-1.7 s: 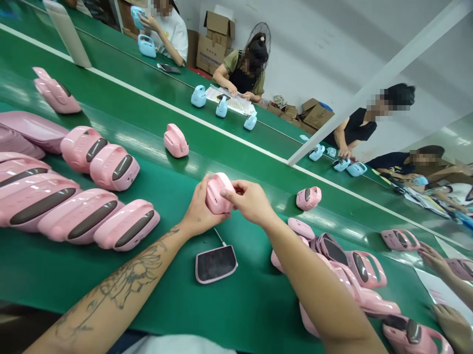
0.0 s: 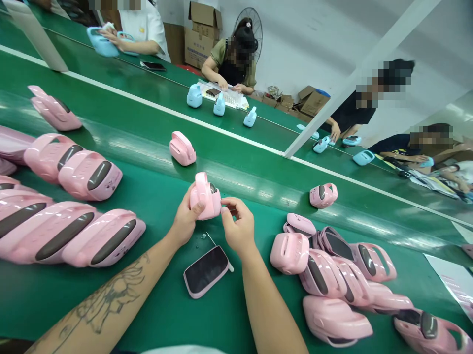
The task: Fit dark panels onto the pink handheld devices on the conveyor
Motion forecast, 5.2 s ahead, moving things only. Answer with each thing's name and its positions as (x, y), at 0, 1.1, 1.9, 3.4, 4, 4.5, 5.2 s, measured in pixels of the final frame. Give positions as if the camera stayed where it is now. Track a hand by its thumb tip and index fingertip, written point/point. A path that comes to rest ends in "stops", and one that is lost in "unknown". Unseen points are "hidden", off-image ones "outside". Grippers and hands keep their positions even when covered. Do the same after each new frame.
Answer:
pink handheld device: (206, 198) (207, 208) (209, 211) (206, 212) (204, 212) (201, 195) (199, 208)
left hand: (203, 197)/(204, 183) (208, 209)/(218, 195) (213, 213)/(220, 196) (216, 207)/(212, 196) (216, 205)/(210, 196) (187, 195)/(194, 182) (169, 186)/(193, 189)
right hand: (224, 210)/(220, 203) (207, 231)/(220, 190) (211, 233)/(218, 191) (204, 234)/(214, 197) (202, 233)/(209, 194) (222, 204)/(220, 196) (214, 212)/(216, 198)

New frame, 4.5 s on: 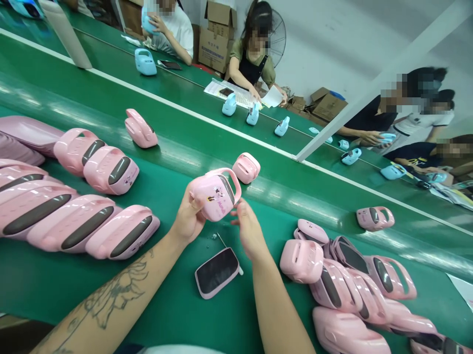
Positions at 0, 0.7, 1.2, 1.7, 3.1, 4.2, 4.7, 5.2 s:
pink handheld device: (217, 195) (211, 211) (240, 212) (232, 208) hidden (344, 214) stops
pink handheld device: (246, 168) (246, 168) (246, 168) (246, 168) (246, 168) (211, 187) (217, 190) (235, 197)
dark panel with pink rim: (217, 271) (217, 271) (217, 271) (217, 271) (217, 271) (217, 271) (218, 268) (256, 206)
left hand: (205, 195)/(209, 181) (186, 184)/(207, 188) (211, 187)/(229, 193) (205, 178)/(224, 188) (239, 214)/(240, 210) (229, 189)/(221, 178) (229, 190)/(225, 178) (245, 209)/(226, 176)
right hand: (236, 205)/(233, 196) (229, 213)/(229, 198) (275, 204)/(248, 195) (273, 211)/(247, 194) unknown

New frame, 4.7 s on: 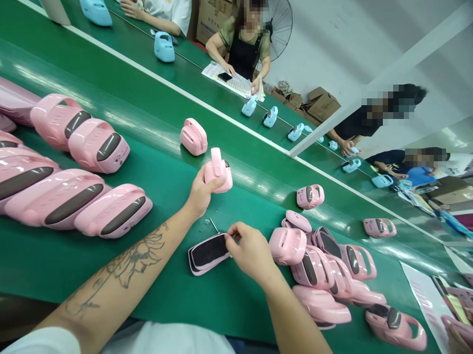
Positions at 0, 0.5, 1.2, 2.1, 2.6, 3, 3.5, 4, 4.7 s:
pink handheld device: (218, 172) (231, 180) (232, 179) (228, 189) (229, 190) stops
dark panel with pink rim: (210, 251) (250, 194) hidden hidden hidden hidden hidden hidden hidden
left hand: (225, 177)/(222, 165) (240, 195)/(223, 164) unknown
right hand: (230, 236)/(229, 239) (264, 190)/(264, 195) (243, 200)/(244, 178) (220, 214)/(245, 173) (220, 216)/(245, 174) (219, 218)/(245, 174) (216, 218)/(240, 175) stops

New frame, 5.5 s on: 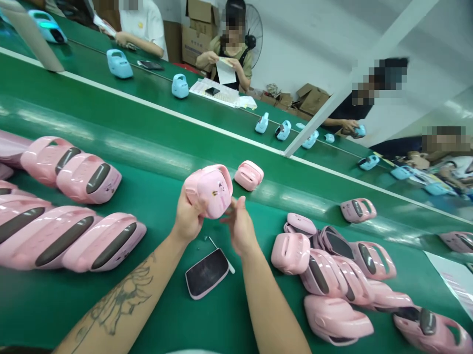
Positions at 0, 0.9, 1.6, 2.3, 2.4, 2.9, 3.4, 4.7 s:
pink handheld device: (210, 192) (213, 211) (222, 207) (234, 201) (235, 202) (248, 175) (248, 178) (285, 197)
pink handheld device: (248, 176) (248, 176) (248, 176) (248, 176) (248, 176) (248, 176) (248, 176) (199, 194)
left hand: (209, 199)/(205, 175) (185, 182)/(213, 194) unknown
right hand: (244, 195)/(224, 194) (237, 214)/(234, 196) (263, 204)/(237, 193) (251, 203)/(241, 193) (253, 203)/(242, 195) (244, 182)/(258, 177) (249, 182)/(265, 173) (228, 236)/(229, 235)

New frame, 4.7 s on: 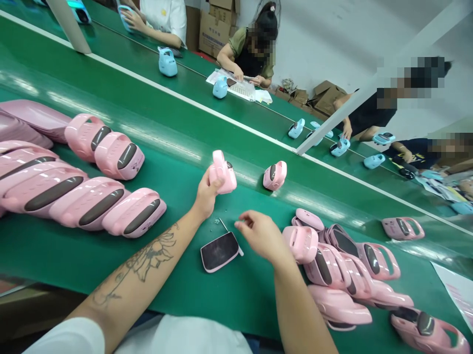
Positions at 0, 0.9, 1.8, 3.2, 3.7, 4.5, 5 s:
pink handheld device: (222, 173) (222, 172) (235, 175) (232, 190) (231, 190) (230, 184) (229, 189)
dark panel with pink rim: (220, 251) (243, 224) (238, 188) hidden hidden hidden hidden
left hand: (224, 176)/(222, 166) (217, 172)/(222, 166) (227, 175)/(223, 165) (236, 192)/(238, 184) (242, 193)/(233, 181) (239, 185)/(231, 177) (239, 187)/(233, 181)
right hand: (238, 220)/(238, 219) (259, 220)/(261, 222) (247, 192)/(240, 181) (227, 215)/(241, 175) (227, 214)/(238, 176) (221, 208)/(234, 175) (221, 217)/(238, 174)

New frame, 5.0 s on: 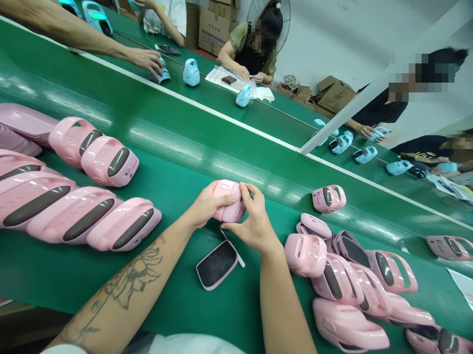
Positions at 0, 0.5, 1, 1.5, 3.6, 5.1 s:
pink handheld device: (228, 202) (228, 202) (226, 201) (226, 188) (234, 201) (254, 193)
left hand: (240, 195)/(233, 186) (239, 196)/(234, 187) (241, 195)/(232, 186) (221, 184)/(222, 172) (203, 173)/(222, 186) (251, 207)/(246, 178)
right hand: (221, 226)/(239, 180) (219, 227)/(237, 180) (222, 224)/(235, 181) (246, 193)/(247, 185) (278, 196)/(243, 188) (278, 191)/(260, 182)

